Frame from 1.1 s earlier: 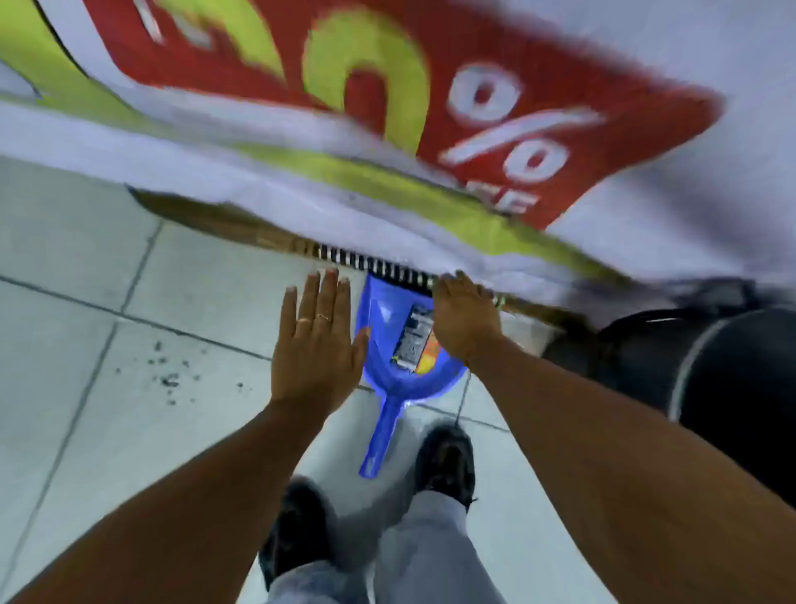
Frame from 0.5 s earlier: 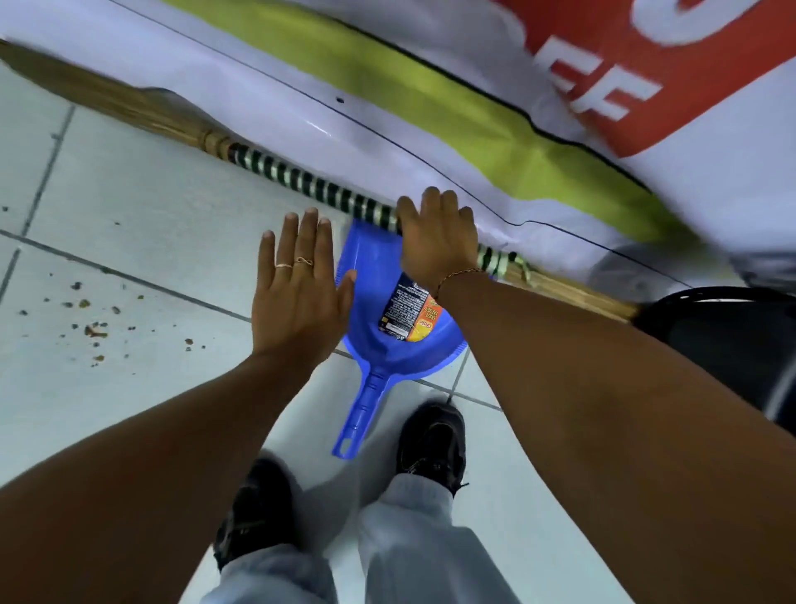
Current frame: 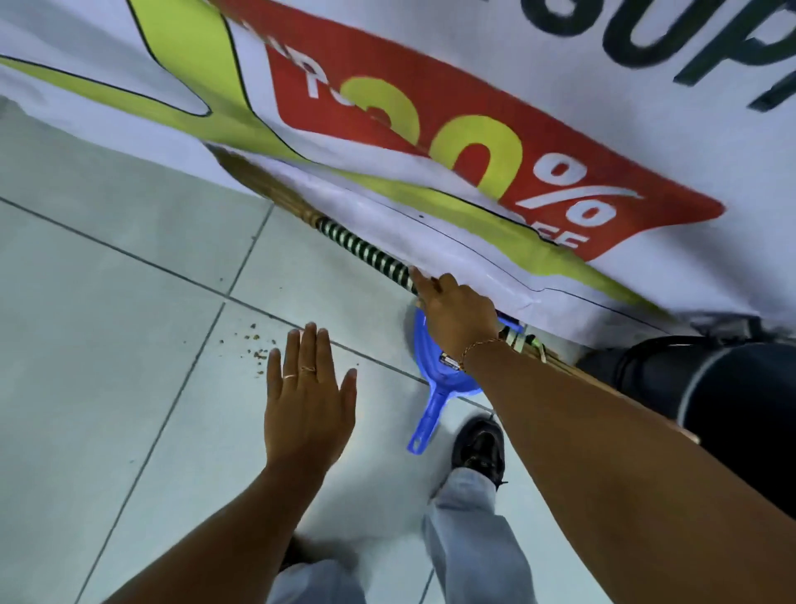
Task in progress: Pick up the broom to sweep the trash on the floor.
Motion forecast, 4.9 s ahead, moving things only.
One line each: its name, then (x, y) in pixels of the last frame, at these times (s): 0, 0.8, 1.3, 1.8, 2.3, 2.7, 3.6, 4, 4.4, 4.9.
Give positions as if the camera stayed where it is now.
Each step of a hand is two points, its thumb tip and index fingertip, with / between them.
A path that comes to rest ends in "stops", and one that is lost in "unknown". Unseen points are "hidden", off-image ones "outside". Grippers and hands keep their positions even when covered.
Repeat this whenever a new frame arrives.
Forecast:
straw broom with striped handle: (398, 271) (275, 571) outside (232, 514) (324, 390) (354, 431) (240, 584) (257, 457) (302, 519) (495, 478)
left hand: (346, 367)/(307, 340) (166, 571)/(148, 493) (157, 602)/(143, 525) (135, 533)/(128, 468) (275, 430)/(249, 385) (278, 459)/(250, 414) (161, 564)/(139, 511) (162, 555)/(140, 503) (199, 544)/(177, 490) (401, 469)/(375, 437)
right hand: (427, 301)/(412, 266) outside/(356, 538) outside (310, 571)/(315, 501) (375, 407)/(364, 381) (429, 444)/(395, 410) outside/(310, 574) (335, 465)/(322, 433) (385, 530)/(359, 488) (502, 508)/(518, 498)

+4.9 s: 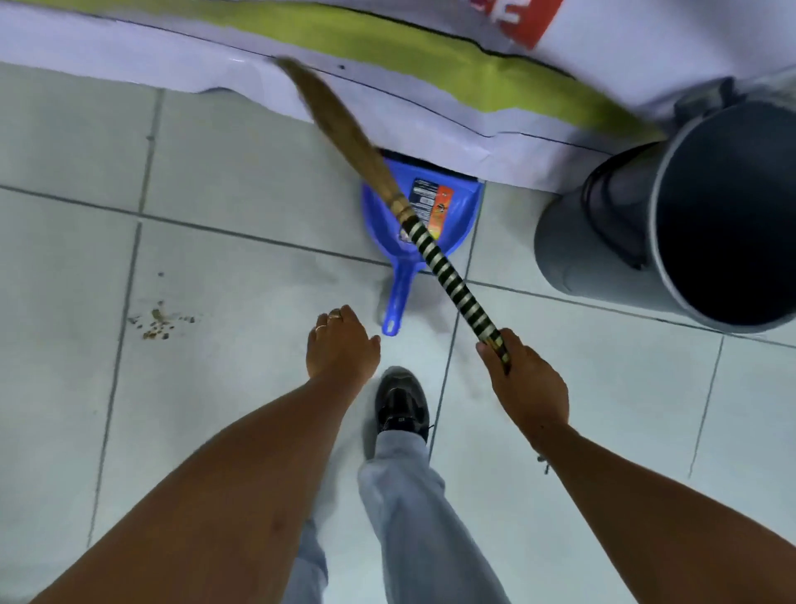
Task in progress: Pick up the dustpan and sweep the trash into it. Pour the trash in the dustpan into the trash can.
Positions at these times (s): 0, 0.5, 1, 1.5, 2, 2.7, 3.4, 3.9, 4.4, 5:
straw broom with striped handle: (466, 305) (439, 281) (320, 323) (332, 359) (329, 374) (287, 403) (517, 307) (612, 388) (662, 367) (549, 255)
blue plastic dustpan: (420, 218) (414, 224) (209, 383) (147, 422) (116, 416) (111, 426) (276, 242) outside outside (434, 136)
left hand: (375, 336)/(342, 313) (398, 297)/(378, 284) (226, 485)/(199, 476) (140, 508)/(116, 490) (88, 498)/(78, 477) (121, 527)/(105, 504) (284, 398)/(247, 369) (790, 302)/(744, 238) outside (294, 283)/(300, 250)
right hand: (482, 344)/(498, 336) (445, 310)/(454, 311) (329, 344)/(338, 318) (344, 386)/(335, 346) (352, 399)/(331, 363) (314, 438)/(294, 393) (522, 355)/(542, 301) (622, 444)/(618, 394) (681, 392)/(665, 340) (560, 278)/(556, 254)

